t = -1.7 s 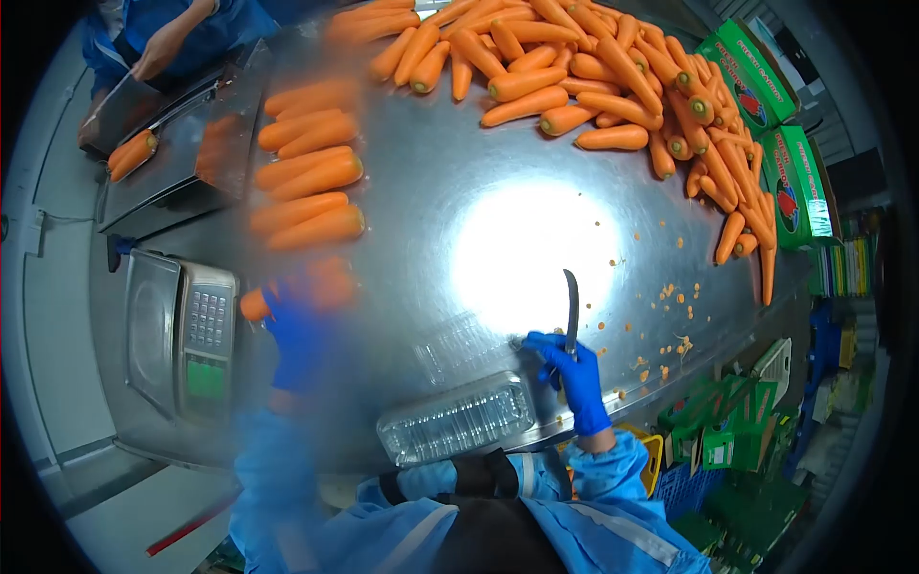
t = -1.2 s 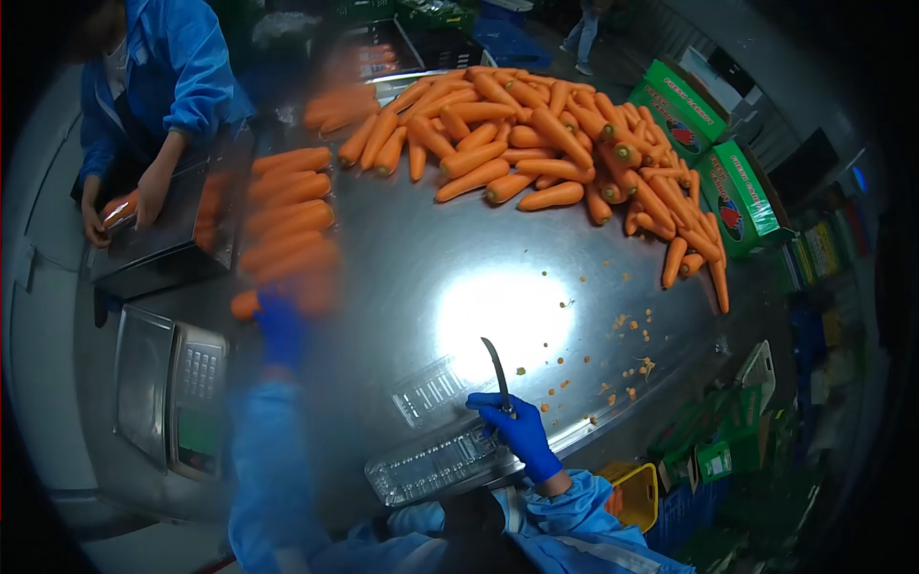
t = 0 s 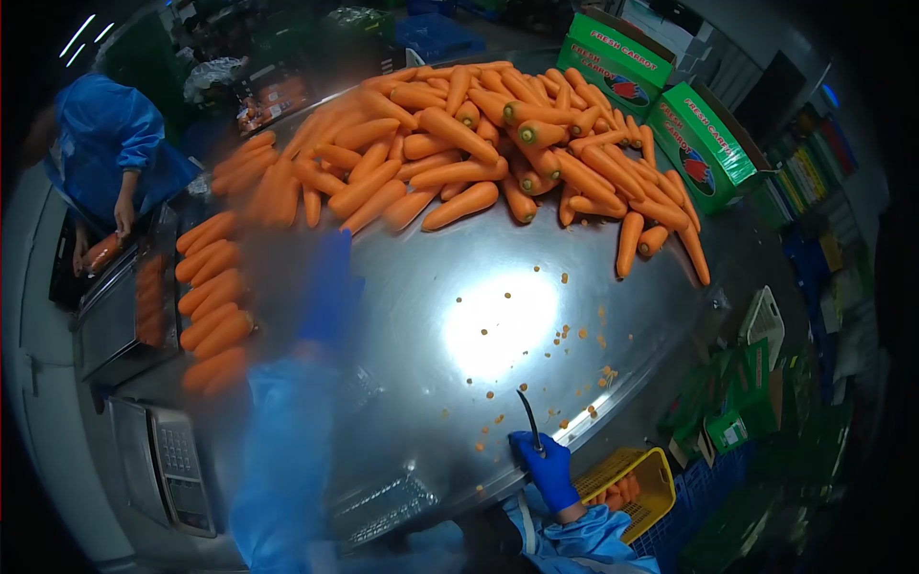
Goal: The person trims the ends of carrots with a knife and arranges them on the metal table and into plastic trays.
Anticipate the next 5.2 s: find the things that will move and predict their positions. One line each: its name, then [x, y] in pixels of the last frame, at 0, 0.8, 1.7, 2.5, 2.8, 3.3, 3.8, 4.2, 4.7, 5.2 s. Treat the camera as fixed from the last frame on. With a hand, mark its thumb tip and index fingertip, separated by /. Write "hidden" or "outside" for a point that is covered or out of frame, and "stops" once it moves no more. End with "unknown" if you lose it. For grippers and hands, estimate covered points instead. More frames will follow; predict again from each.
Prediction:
curved knife: [531, 423] [525, 439] [526, 447] [560, 450] [540, 492] [485, 526] [562, 467] [494, 507] [523, 520] [502, 504]
pair of carrots: hidden [368, 234] [467, 454] [462, 526] [449, 492] [458, 471] [475, 477] [473, 472] [486, 475] [465, 464]
left hand: [358, 279]/[345, 235] [368, 277]/[346, 238] [482, 468]/[481, 425] [485, 556]/[477, 471] [429, 481]/[471, 446] [421, 444]/[461, 438] [451, 461]/[474, 456] [448, 462]/[473, 448] [459, 472]/[484, 454] [453, 450]/[483, 451]
right hand: [522, 443]/[518, 436] [519, 449]/[520, 443] [541, 458]/[546, 438] [562, 471]/[567, 458] [547, 501]/[559, 481] [529, 503]/[528, 486] [573, 482]/[580, 462] [533, 489]/[534, 471] [530, 507]/[553, 467] [510, 497]/[517, 480]

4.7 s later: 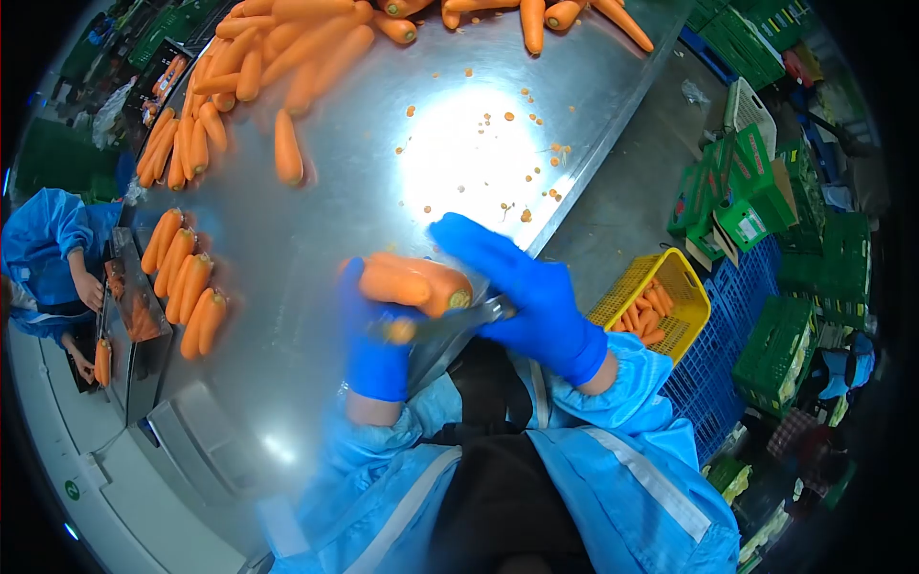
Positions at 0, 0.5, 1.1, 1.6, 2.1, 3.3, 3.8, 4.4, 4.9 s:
curved knife: [448, 321] [427, 310] [475, 268] [443, 251] [427, 255] [595, 211] [469, 238] [478, 210] [467, 220]
pair of carrots: [409, 283] [395, 283] [418, 280] [414, 280] [408, 275] [398, 283] [280, 291] [281, 281] [244, 351]
clear plastic tray: hidden hidden hidden hidden hidden hidden hidden [277, 311] [250, 355]
left hand: [366, 284]/[404, 260] [372, 269]/[414, 262] [393, 271]/[420, 255] [384, 272]/[421, 250] [382, 263]/[413, 250] [381, 265]/[405, 248] [293, 306]/[281, 256] [310, 304]/[254, 264] [264, 366]/[234, 332]
right hand: [460, 303]/[449, 232] [437, 299]/[430, 271] [472, 294]/[473, 257] [445, 296]/[454, 265] [439, 294]/[449, 274] [552, 241]/[552, 222] [457, 280]/[461, 240] [462, 251]/[460, 250] [461, 254]/[460, 253]

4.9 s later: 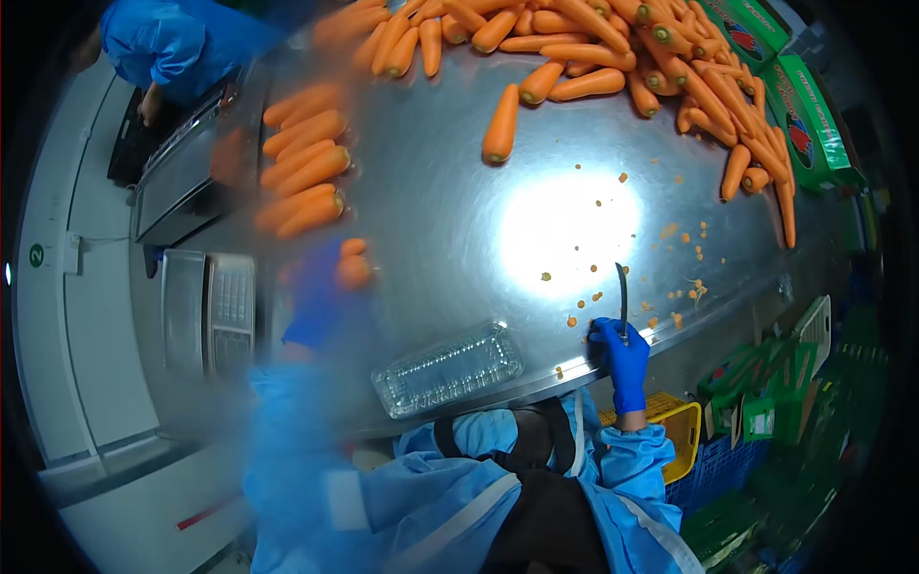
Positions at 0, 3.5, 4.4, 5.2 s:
curved knife: [623, 301] hidden [611, 279] [518, 99]
pair of carrots: [333, 268] hidden [301, 233] [301, 233]
carrot: [501, 123] [501, 123] [505, 112] [455, 206]
left hand: [342, 294]/[337, 245] [385, 237]/[385, 216] [522, 128]/[498, 106] [440, 176]/[463, 183]
right hand: [604, 324]/[600, 322] [626, 355]/[621, 352] [606, 297]/[602, 289] [545, 108]/[531, 76]

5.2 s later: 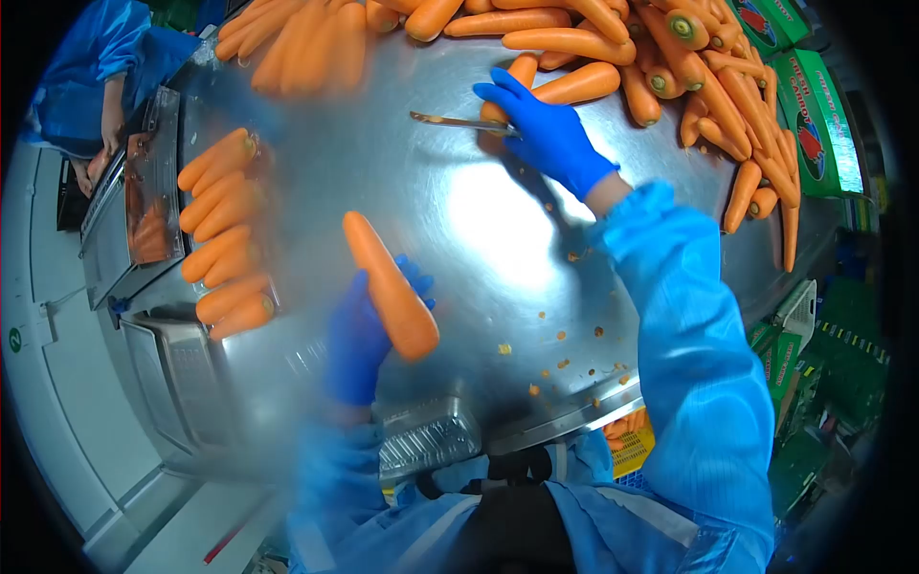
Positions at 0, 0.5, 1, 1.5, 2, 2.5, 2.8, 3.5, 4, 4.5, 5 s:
curved knife: [467, 123] [645, 436] [588, 522] [563, 525] [592, 496] [619, 454] [602, 491] [462, 364] [458, 331] [564, 386] [571, 389]
carrot: [391, 286] [557, 405] [580, 534] outside [543, 566] [530, 564] [511, 573] [298, 367] [347, 332] [299, 347] [261, 301]
carrot: [510, 86] [581, 360] [552, 428] [519, 491] [507, 487] [505, 498] [506, 485] [406, 391] [366, 338] [316, 355] [277, 310]
clear plastic tray: [319, 354] [319, 354] [319, 354] [319, 354] [319, 354] [319, 354] [319, 354] [319, 354] [350, 337] [303, 360] [266, 315]
left hand: [360, 270]/[396, 259] [507, 337]/[539, 329] [555, 501]/[563, 424] [523, 528]/[534, 487] [516, 527]/[524, 487] [512, 542]/[526, 488] [489, 534]/[526, 457] [324, 376]/[287, 334] [359, 360]/[342, 310] [314, 388]/[280, 344] [266, 340]/[235, 307]
right hand: [506, 133]/[485, 88] [578, 436]/[631, 382] [565, 524]/[587, 514] [589, 522]/[597, 522] [602, 504]/[612, 500] [606, 469]/[610, 463] [558, 520]/[579, 478] [432, 425]/[443, 381] [442, 373]/[441, 348] [548, 415]/[548, 400] [552, 414]/[552, 400]

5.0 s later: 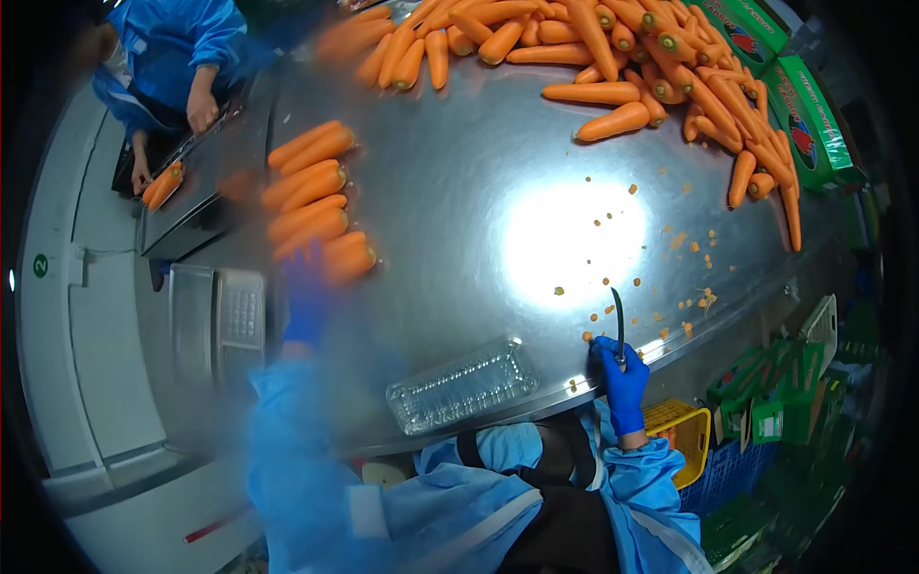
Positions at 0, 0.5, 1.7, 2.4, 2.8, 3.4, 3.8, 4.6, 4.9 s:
curved knife: [619, 324] [616, 326] [629, 324] [629, 323] [628, 324] [623, 326] [613, 317] [585, 130] [703, 136]
carrot: [336, 250] [317, 184] stops
carrot: [346, 265] [336, 188] [328, 200] stops
thick carrot: [613, 122] [613, 122] [613, 122] [613, 122] [613, 122] [613, 122] [613, 122] [624, 128] [663, 167]
long carrot: [592, 93] [592, 93] [592, 93] [592, 93] [592, 93] [592, 93] [592, 93] [604, 99] [591, 113]
clear plastic tray: hidden hidden [474, 385] [477, 378] [448, 338] [410, 250] [409, 213] hidden hidden
clear plastic tray: hidden hidden hidden hidden [468, 364] [425, 308] stops
left hand: [331, 288]/[315, 241] [359, 204]/[333, 178] [472, 374]/[467, 360] [461, 369]/[466, 353] [437, 334]/[439, 316] [394, 240]/[389, 232] [413, 197]/[407, 177] [554, 117]/[558, 95] [568, 108]/[562, 92]
right hand: [603, 351]/[603, 339] [605, 347]/[603, 340] [614, 349]/[608, 343] [611, 351]/[608, 340] [612, 350]/[608, 340] [609, 349]/[606, 341] [604, 339]/[600, 336] [600, 146]/[596, 113] [677, 156]/[687, 138]

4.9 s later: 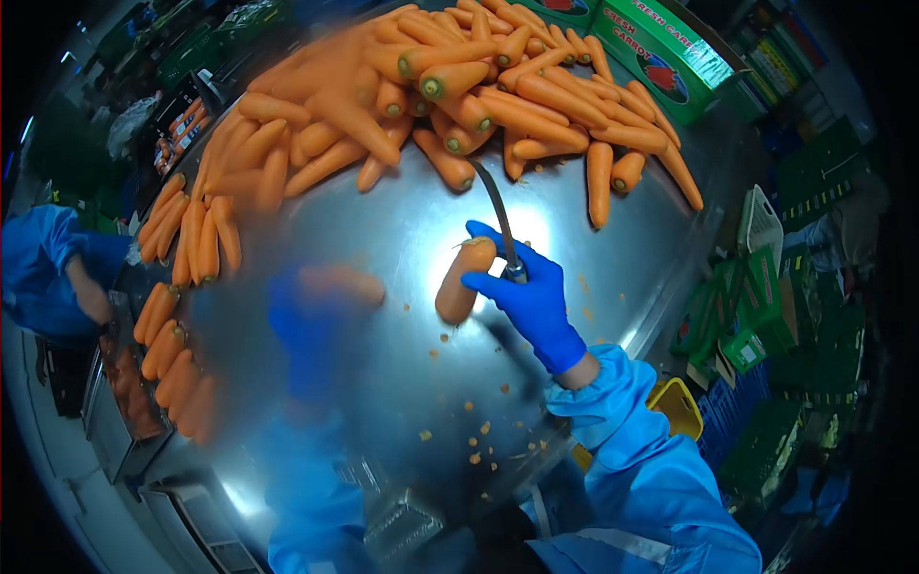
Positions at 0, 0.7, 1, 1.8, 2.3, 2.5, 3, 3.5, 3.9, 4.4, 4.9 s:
curved knife: [500, 218] [492, 477] [500, 528] [551, 524] [532, 544] [574, 456] [504, 517] [392, 533] [415, 484] [401, 493] [335, 540]
thick carrot: [465, 280] [477, 517] [483, 542] outside outside outside outside [305, 573] [234, 486] [235, 468] [240, 496]
long carrot: [342, 286] [458, 499] [465, 525] [488, 566] outside outside outside [320, 566] [348, 476] [328, 498] [191, 566]
left hand: [322, 286]/[308, 268] [500, 521]/[435, 455] [515, 536]/[448, 484] outside/[478, 517] outside/[516, 523] outside/[482, 545] outside/[320, 519] outside/[252, 512] [253, 498]/[223, 470] [282, 480]/[263, 445] [208, 559]/[206, 557]
right hand: [466, 280]/[480, 232] [477, 542]/[482, 491] [493, 565]/[505, 523] [567, 534]/[577, 523] [564, 531]/[571, 520] [567, 487]/[557, 483] [481, 566]/[461, 533] outside/[371, 526] [393, 516]/[390, 488] [377, 530]/[378, 492] [351, 572]/[342, 555]

